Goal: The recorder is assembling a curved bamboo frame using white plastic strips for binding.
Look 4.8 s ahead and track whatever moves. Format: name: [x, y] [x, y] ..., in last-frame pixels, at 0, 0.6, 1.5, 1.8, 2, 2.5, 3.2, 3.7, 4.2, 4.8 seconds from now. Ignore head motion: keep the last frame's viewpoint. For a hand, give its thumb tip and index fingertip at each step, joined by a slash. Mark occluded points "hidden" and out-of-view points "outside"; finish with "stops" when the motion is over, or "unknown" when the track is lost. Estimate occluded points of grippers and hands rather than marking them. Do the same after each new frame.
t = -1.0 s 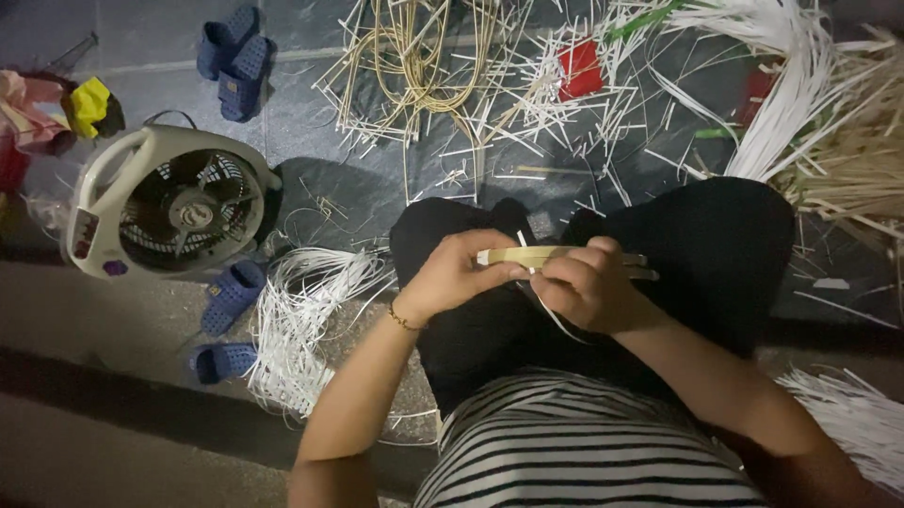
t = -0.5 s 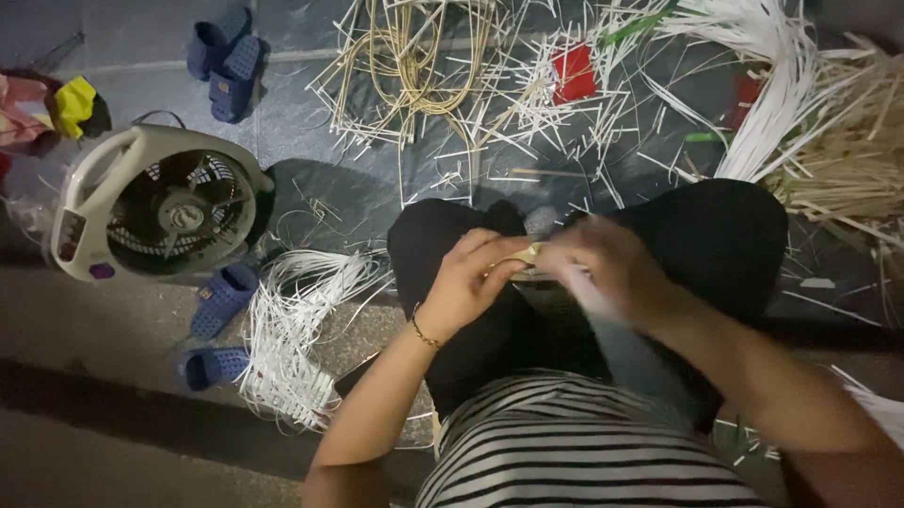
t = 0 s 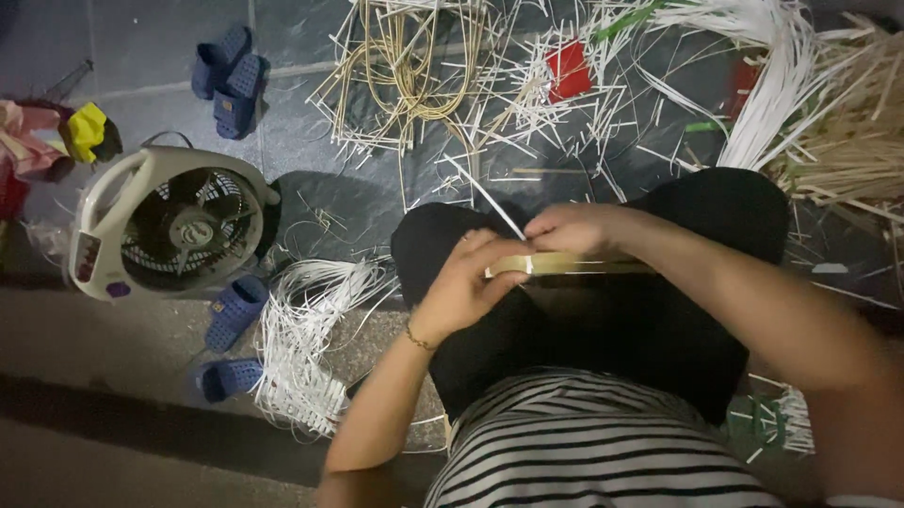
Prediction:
curved bamboo frame: [568, 264] [561, 254] [540, 260] [554, 260] [553, 268] [557, 258] [555, 262] [486, 182] [660, 231] [633, 206]
white plastic binding strip: [494, 206] [543, 288] [523, 265] [525, 266] [532, 219] [531, 300] [529, 226] [549, 236] [533, 232] [534, 227]
left hand: [522, 280]/[527, 252] [518, 260]/[523, 239] [518, 273]/[523, 250] [523, 276]/[524, 258] [527, 287]/[527, 260] [523, 274]/[528, 256] [499, 259]/[516, 238] [499, 229]/[521, 231] [517, 234]/[536, 233] [519, 232]/[540, 230]
right hand: [526, 247]/[535, 254] [530, 313]/[531, 301] [547, 254]/[549, 247] [537, 296]/[532, 292] [528, 225]/[539, 231] [548, 298]/[541, 289] [535, 218]/[540, 227] [572, 232]/[555, 217] [545, 226]/[545, 217] [547, 227]/[554, 206]

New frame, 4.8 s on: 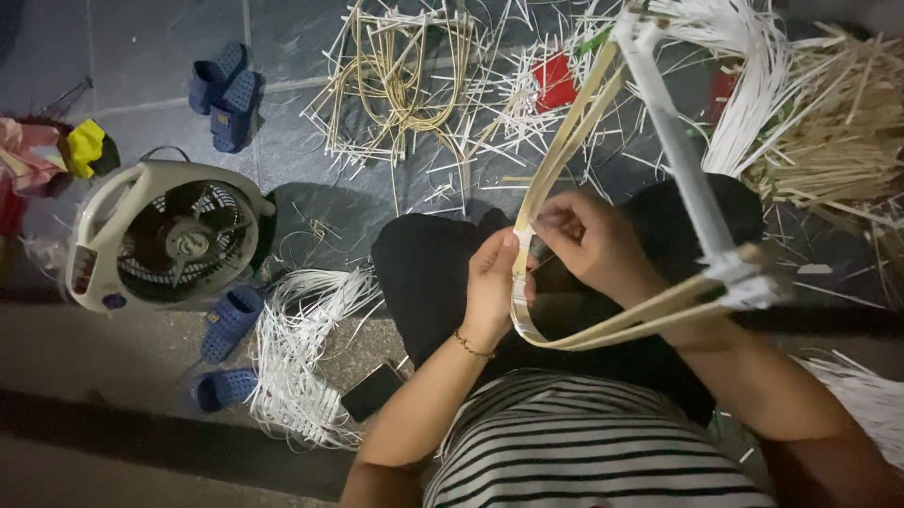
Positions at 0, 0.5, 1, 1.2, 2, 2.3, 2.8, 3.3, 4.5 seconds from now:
curved bamboo frame: [621, 212] [624, 219] [612, 203] [613, 206] [631, 217] [663, 225] [647, 224] [589, 220] [557, 197]
left hand: [511, 238]/[531, 236] [511, 240]/[530, 237] [509, 238]/[530, 237] [512, 240]/[531, 237] [511, 237]/[534, 236] [513, 233]/[530, 229] [522, 237]/[540, 236] [518, 230]/[537, 229] [477, 192]/[477, 186]
right hand: [538, 233]/[544, 213] [536, 234]/[537, 220] [537, 244]/[537, 226] [538, 240]/[532, 229] [537, 263]/[532, 245] [531, 276]/[530, 261] [555, 271]/[558, 263] [530, 267]/[542, 261] [617, 233]/[617, 191]

